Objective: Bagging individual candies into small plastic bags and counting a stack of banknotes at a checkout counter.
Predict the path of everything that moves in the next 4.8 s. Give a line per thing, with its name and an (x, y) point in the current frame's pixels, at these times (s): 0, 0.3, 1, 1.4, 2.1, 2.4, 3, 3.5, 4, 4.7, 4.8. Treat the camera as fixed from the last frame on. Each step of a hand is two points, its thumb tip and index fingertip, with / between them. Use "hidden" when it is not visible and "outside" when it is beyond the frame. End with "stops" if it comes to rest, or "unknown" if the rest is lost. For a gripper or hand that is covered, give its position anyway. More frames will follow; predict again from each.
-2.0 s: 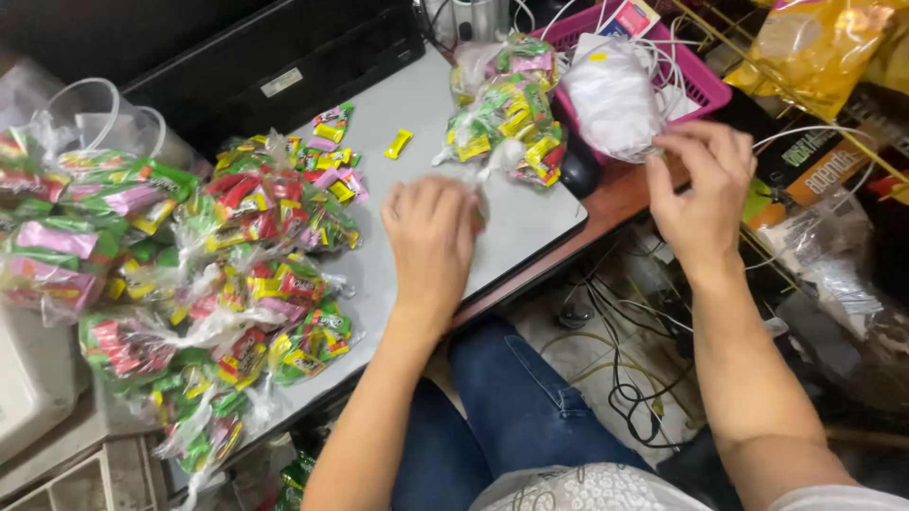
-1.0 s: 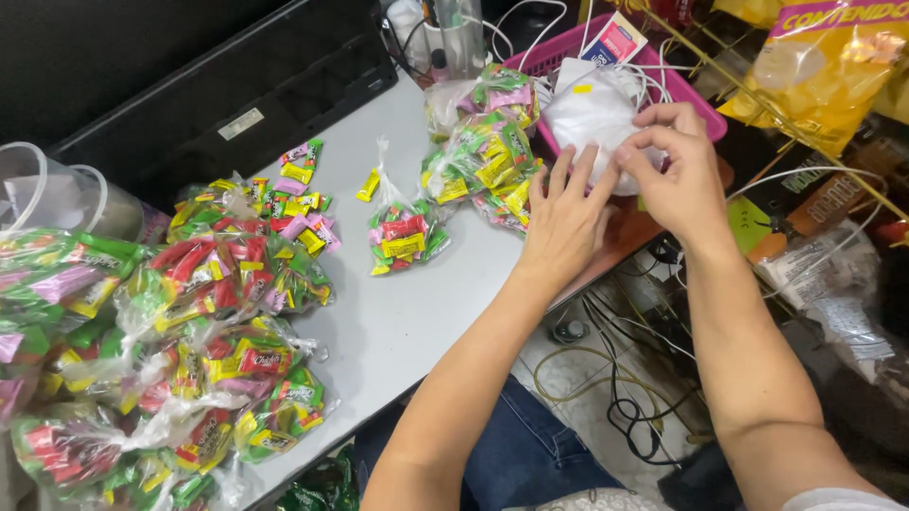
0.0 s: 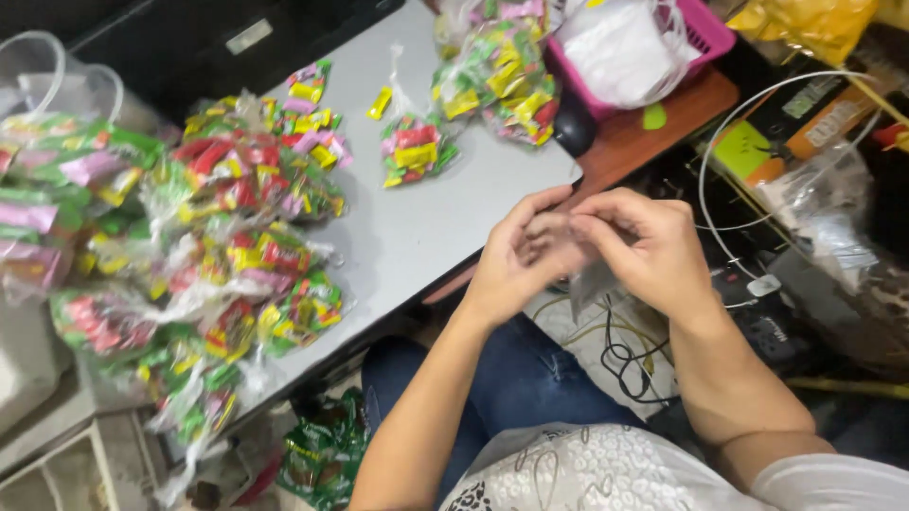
small knotted bag of candies: (415, 149) (415, 149) (415, 149) (415, 149) (415, 149) (415, 149) (415, 149) (377, 45) (367, 28) stops
clear open plastic bag: (582, 258) (545, 294) (514, 350) (481, 354) (437, 292) (377, 270) (359, 290) (381, 260) (376, 245) (398, 253) (399, 255)
bag of mostly red candies: (230, 173) (230, 173) (230, 173) (230, 173) (230, 173) (230, 173) (243, 195) (259, 194) (241, 193) stops
left hand: (582, 263)/(560, 187) (518, 280)/(507, 244) (493, 331)/(466, 300) (477, 329)/(440, 319) (408, 294)/(396, 294) (326, 223)/(329, 198) (322, 210)/(313, 191) (360, 183)/(359, 177) (316, 183)/(311, 181) (337, 178)/(331, 160) (343, 184)/(341, 181)
right hand: (574, 216)/(573, 217) (543, 248)/(540, 250) (504, 303)/(503, 298) (502, 310)/(506, 283) (446, 263)/(431, 227) (294, 145)/(268, 104) (361, 177)/(345, 127) (394, 57)/(374, 44) (319, 101)/(308, 98) (362, 199)/(354, 196) (383, 211)/(377, 215)

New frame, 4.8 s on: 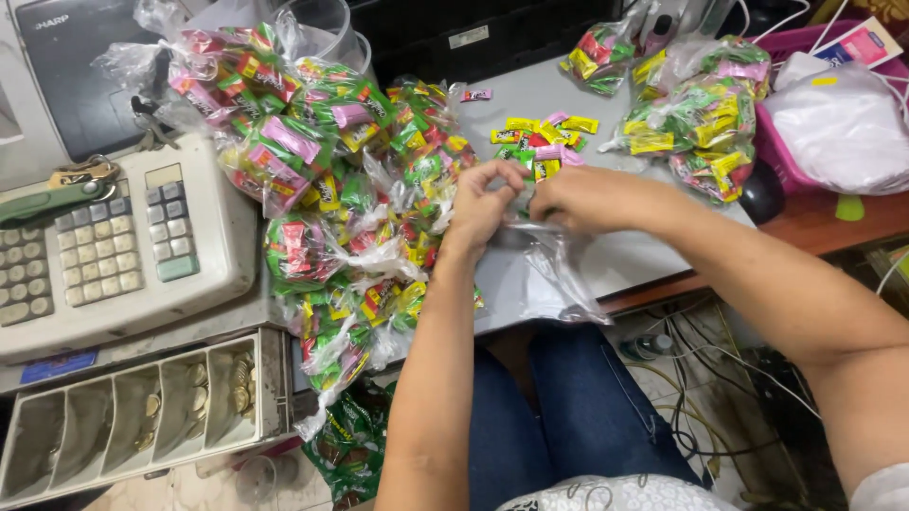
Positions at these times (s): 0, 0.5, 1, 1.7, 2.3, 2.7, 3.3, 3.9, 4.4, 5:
clear open plastic bag: (551, 270) (549, 254) (553, 245) (555, 244) (558, 242) (551, 239) (555, 244) (553, 235) (553, 235) (550, 227)
left hand: (518, 189)/(523, 187) (509, 187)/(532, 175) (512, 194)/(535, 163) (506, 187)/(527, 157) (508, 182)/(529, 153) (510, 181)/(531, 156) (505, 188)/(526, 154) (509, 190)/(538, 178) (519, 182)/(543, 172) (511, 169)/(535, 160)
right hand: (551, 225)/(543, 226) (607, 110)/(587, 107) (552, 129)/(541, 126) (545, 183)/(534, 175) (532, 173)/(540, 162) (578, 133)/(572, 131) (525, 185)/(519, 173) (566, 134)/(564, 124) (579, 147)/(584, 145) (581, 149)/(583, 143)

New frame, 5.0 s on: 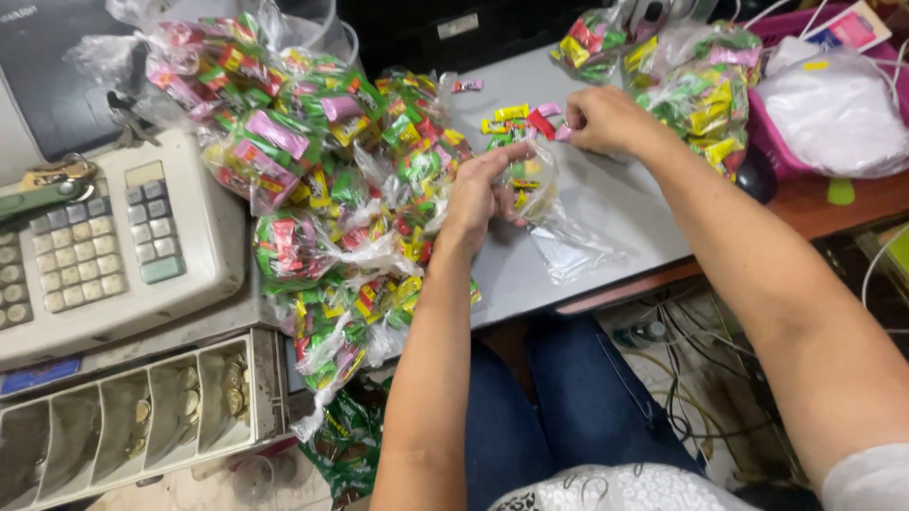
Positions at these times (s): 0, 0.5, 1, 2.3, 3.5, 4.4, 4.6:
clear open plastic bag: (547, 216) (557, 225) (557, 227) (532, 203) (538, 210) (543, 215) (541, 205)
pink wrapped candy: (467, 85) (467, 85) (467, 85) (467, 85) (467, 85) (523, 147) hidden
left hand: (506, 157)/(530, 148) (508, 147)/(532, 138) (536, 188)/(554, 172) (515, 172)/(521, 144) (500, 168)/(523, 145) (495, 166)/(511, 137) (514, 175)/(536, 150)
right hand: (575, 136)/(577, 130) (526, 156)/(537, 148) (541, 105)/(533, 81) (558, 255)/(539, 247) (492, 67)/(474, 67) (539, 207)/(526, 178) (541, 162)/(520, 151)

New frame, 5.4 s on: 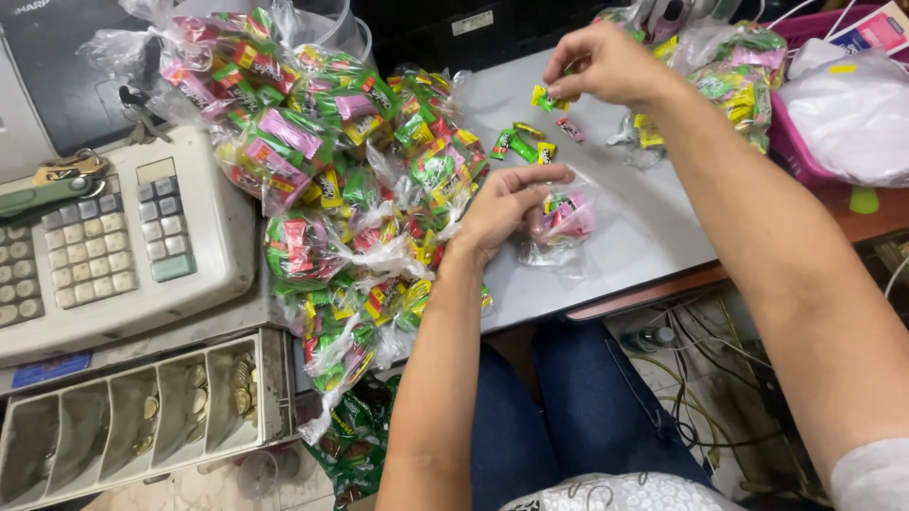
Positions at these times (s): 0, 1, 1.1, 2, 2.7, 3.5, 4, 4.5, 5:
clear open plastic bag: (560, 224) (550, 208) (553, 208) (560, 238) (551, 212) (552, 215) (585, 91) (551, 93) (548, 104)
green wrapped candy: (503, 143) (503, 143) (503, 143) (503, 143) (503, 143) (503, 143) (503, 143) (522, 123) (542, 101)
left hand: (549, 193)/(567, 173) (522, 179)/(548, 150) (524, 174)/(549, 148) (553, 212)/(583, 206) (523, 183)/(541, 158) (517, 180)/(536, 159) (522, 7)/(524, 51) (521, 12)/outside (517, 45)/outside
right hand: (548, 96)/(547, 81) (563, 132)/(578, 122) (551, 160)/(579, 152) (534, 151)/(517, 158) (549, 156)/(539, 162) (553, 218)/(541, 195) (605, 34)/(605, 28) (533, 166)/(531, 149) (533, 177)/(532, 169)

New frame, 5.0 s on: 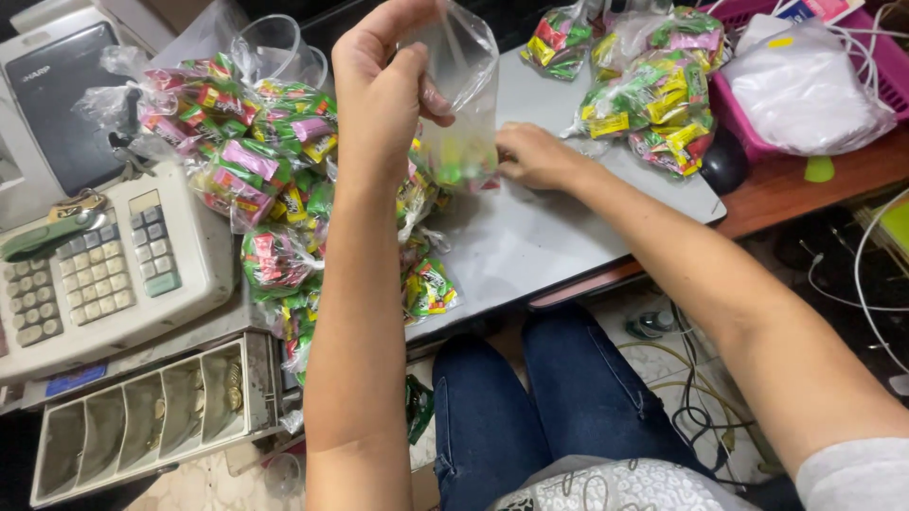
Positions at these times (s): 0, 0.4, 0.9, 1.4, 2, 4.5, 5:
small knotted bag of candies: (558, 43) (558, 43) (558, 43) (558, 43) (558, 43) (571, 59) hidden
clear open plastic bag: (457, 106) (527, 149) (544, 162) (544, 162) (542, 129) (563, 179) hidden
bag of mostly yellow and green candies: (642, 97) (642, 97) (642, 97) (642, 97) (642, 97) (515, 135) hidden
bag of green and pink candies: (665, 37) (665, 37) hidden hidden (660, 48) (426, 83) hidden
bag of mostly red candies: (415, 192) (384, 194) (349, 197) (398, 187) (422, 183) (422, 183) hidden
green wrapped candy: (469, 109) (488, 84) hidden hidden hidden hidden hidden
left hand: (419, 59)/(447, 11) (466, 95)/(508, 48) (402, 198)/(417, 178) (390, 200)/(397, 199) (574, 165)/(586, 152) (529, 184)/(533, 166) unknown
right hand: (493, 172)/(492, 164) (517, 87)/(510, 96) (549, 129)/(531, 95) unknown

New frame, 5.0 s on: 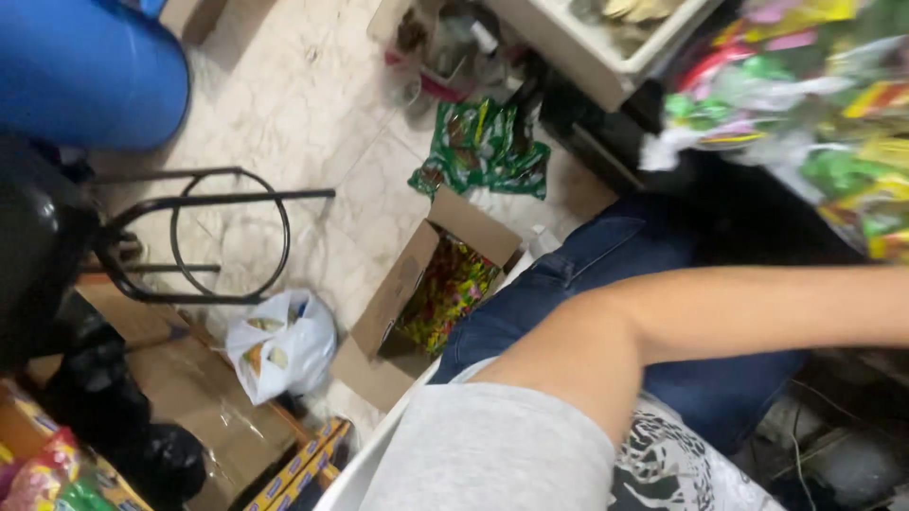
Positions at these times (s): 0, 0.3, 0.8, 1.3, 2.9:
cardboard box of candies: (433, 298) (433, 298) (428, 295) (421, 286) (405, 229)

